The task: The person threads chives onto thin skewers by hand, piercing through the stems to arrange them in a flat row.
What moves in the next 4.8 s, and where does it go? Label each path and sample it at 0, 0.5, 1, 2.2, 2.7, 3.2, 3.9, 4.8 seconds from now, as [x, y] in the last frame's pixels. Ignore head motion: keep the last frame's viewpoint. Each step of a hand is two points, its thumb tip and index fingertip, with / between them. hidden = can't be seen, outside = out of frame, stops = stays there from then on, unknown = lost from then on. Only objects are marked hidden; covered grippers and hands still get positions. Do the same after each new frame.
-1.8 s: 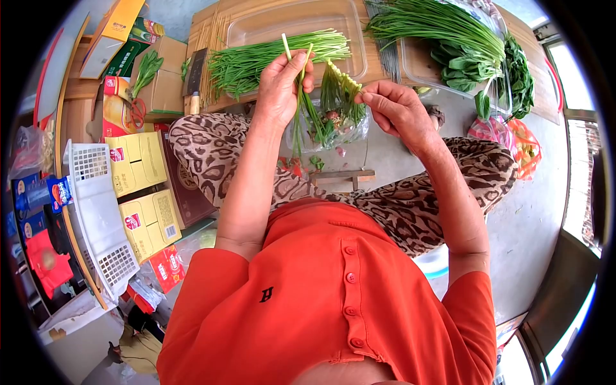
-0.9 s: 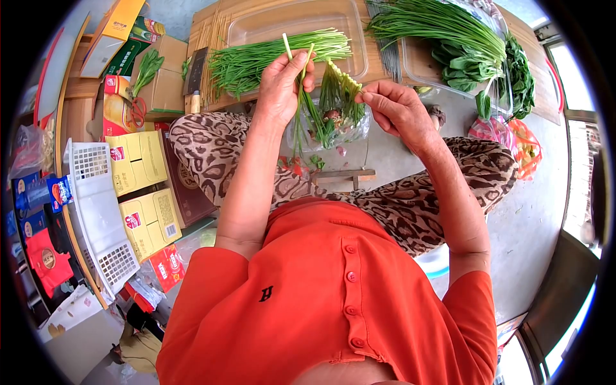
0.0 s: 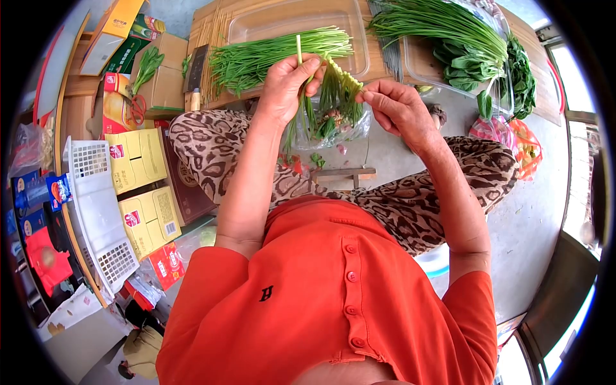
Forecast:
thin skewer with a row of chives: [342, 85] [345, 82] [345, 82] [344, 84] [343, 84] [342, 84] [339, 80] [296, 82]
green chive stalks: [302, 94] [301, 50] [314, 51] [304, 91] [301, 92] [299, 92] [310, 97] hidden
left hand: [316, 60]/[323, 62] [296, 49]/[304, 46] [311, 55]/[312, 52] [310, 55]/[316, 52] [310, 56]/[314, 52] [311, 57]/[314, 54] [315, 65]/[320, 57] [274, 56]/[281, 57]
right hand: [368, 94]/[359, 102] [371, 91]/[362, 99] [371, 91]/[362, 99] [369, 93]/[361, 100] [369, 94]/[361, 102] [368, 94]/[361, 102] [367, 92]/[357, 101] [331, 91]/[337, 77]

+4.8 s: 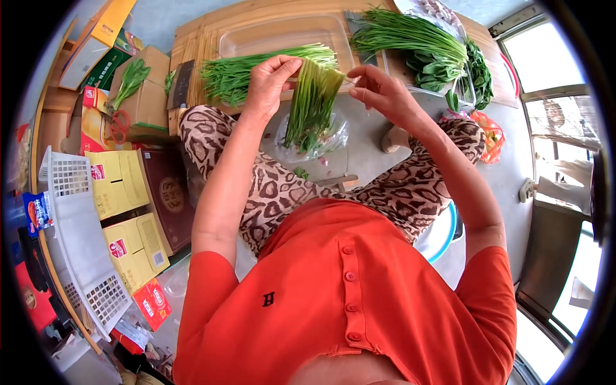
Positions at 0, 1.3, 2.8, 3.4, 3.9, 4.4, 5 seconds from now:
thin skewer with a row of chives: [318, 85] [303, 89] [303, 98] [300, 96] [305, 96] [307, 89] [310, 98]
left hand: [296, 61]/[302, 63] [284, 63]/[289, 64] [294, 69]/[298, 69] [293, 68]/[297, 68] [294, 69]/[298, 69] [291, 66]/[298, 56] [321, 90]/[324, 85]
right hand: [352, 90]/[352, 81] [325, 85]/[336, 78] [309, 79]/[320, 71] [309, 80]/[322, 73] [308, 80]/[318, 70] [351, 95]/[345, 99] [352, 93]/[348, 101]

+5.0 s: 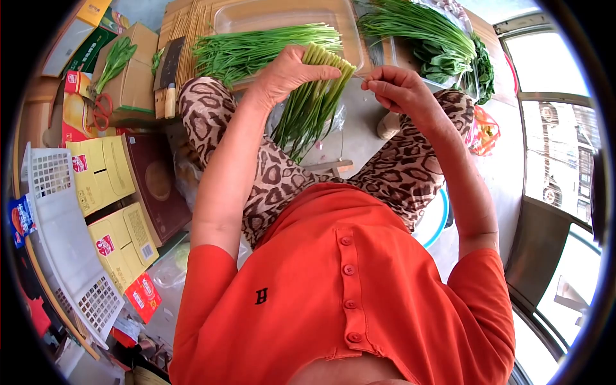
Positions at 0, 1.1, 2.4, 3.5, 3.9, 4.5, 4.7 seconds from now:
thin skewer with a row of chives: [324, 82] [325, 85] [390, 78] [388, 73] [378, 74] [353, 72] [355, 73]
green chive stalks: hidden hidden hidden [326, 2] [312, 65] [307, 71] [306, 75]
left hand: [337, 74]/[340, 69] [334, 71]/[338, 67] [318, 46]/[317, 41] [324, 5]/[328, 4] [323, 26]/[331, 25] [317, 35]/[322, 33] [318, 34]/[324, 32]
right hand: [371, 81]/[365, 89] [367, 83]/[363, 91] [409, 96]/[401, 95] [409, 95]/[401, 95] [405, 104]/[394, 104] [382, 102]/[373, 101] [382, 102]/[374, 102]

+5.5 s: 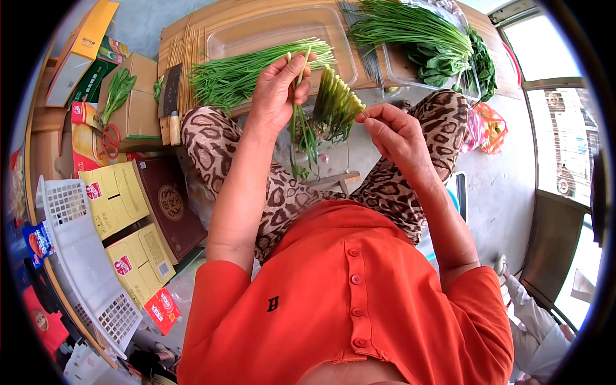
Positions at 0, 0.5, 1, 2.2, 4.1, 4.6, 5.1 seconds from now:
green chive stalks: [295, 104] [296, 107] [291, 115] [287, 110] [287, 109] [284, 111] [281, 116]

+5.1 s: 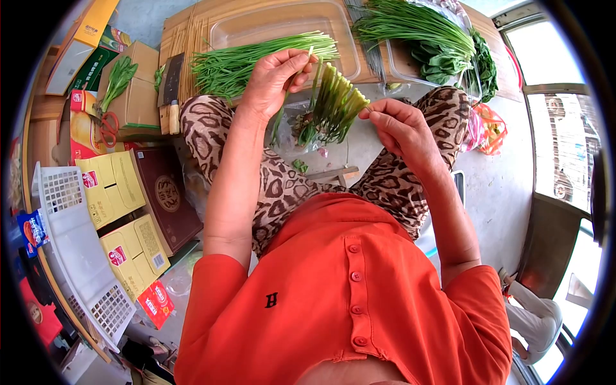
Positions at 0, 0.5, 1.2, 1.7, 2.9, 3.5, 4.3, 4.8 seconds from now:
thin skewer with a row of chives: [341, 93] [339, 91] [338, 95] [344, 101] [394, 106] [380, 108] [356, 138] [354, 126]
green chive stalks: hidden hidden hidden hidden hidden [299, 21] [271, 115] [204, 128]
left hand: [304, 56]/[313, 59] [309, 59]/[316, 56] [318, 68]/[321, 66] [335, 86]/[338, 81] [316, 58]/[315, 52] [303, 18]/[300, 20] [245, 68]/[249, 62] [156, 92]/[160, 86]
right hand: [374, 114]/[364, 118] [375, 111]/[364, 115] [382, 112]/[368, 118] [382, 114]/[371, 122] [419, 129]/[410, 135] [403, 128]/[393, 131] [378, 158]/[370, 164] [382, 138]/[374, 144]

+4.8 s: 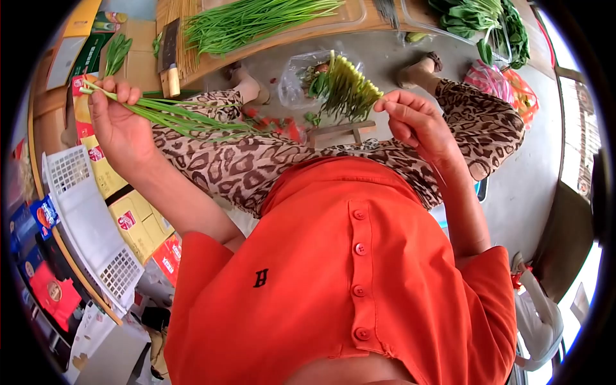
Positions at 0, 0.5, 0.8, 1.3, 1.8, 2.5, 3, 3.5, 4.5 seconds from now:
thin skewer with a row of chives: [351, 85] [346, 49] [298, 47] [263, 69] [265, 70] [266, 75] [271, 76] [272, 78] [274, 69]
green chive stalks: [154, 111] [208, 92] [223, 82] [220, 91] [223, 92] [219, 97] [215, 101] [214, 103] [223, 82]
left hand: [96, 95]/[101, 86] [179, 43]/[186, 40] [199, 27]/[210, 20] [198, 36]/[207, 28] [197, 37]/[214, 24] [198, 41]/[215, 29] [205, 44]/[217, 33] [205, 48]/[222, 40] [204, 33]/[224, 22]
right hand: [389, 104]/[378, 110] [395, 79]/[381, 86] [371, 86]/[357, 93] [338, 102]/[321, 111] [338, 102]/[322, 110] [336, 101]/[322, 111] [342, 104]/[328, 114] [344, 104]/[330, 114] [346, 94]/[332, 104]

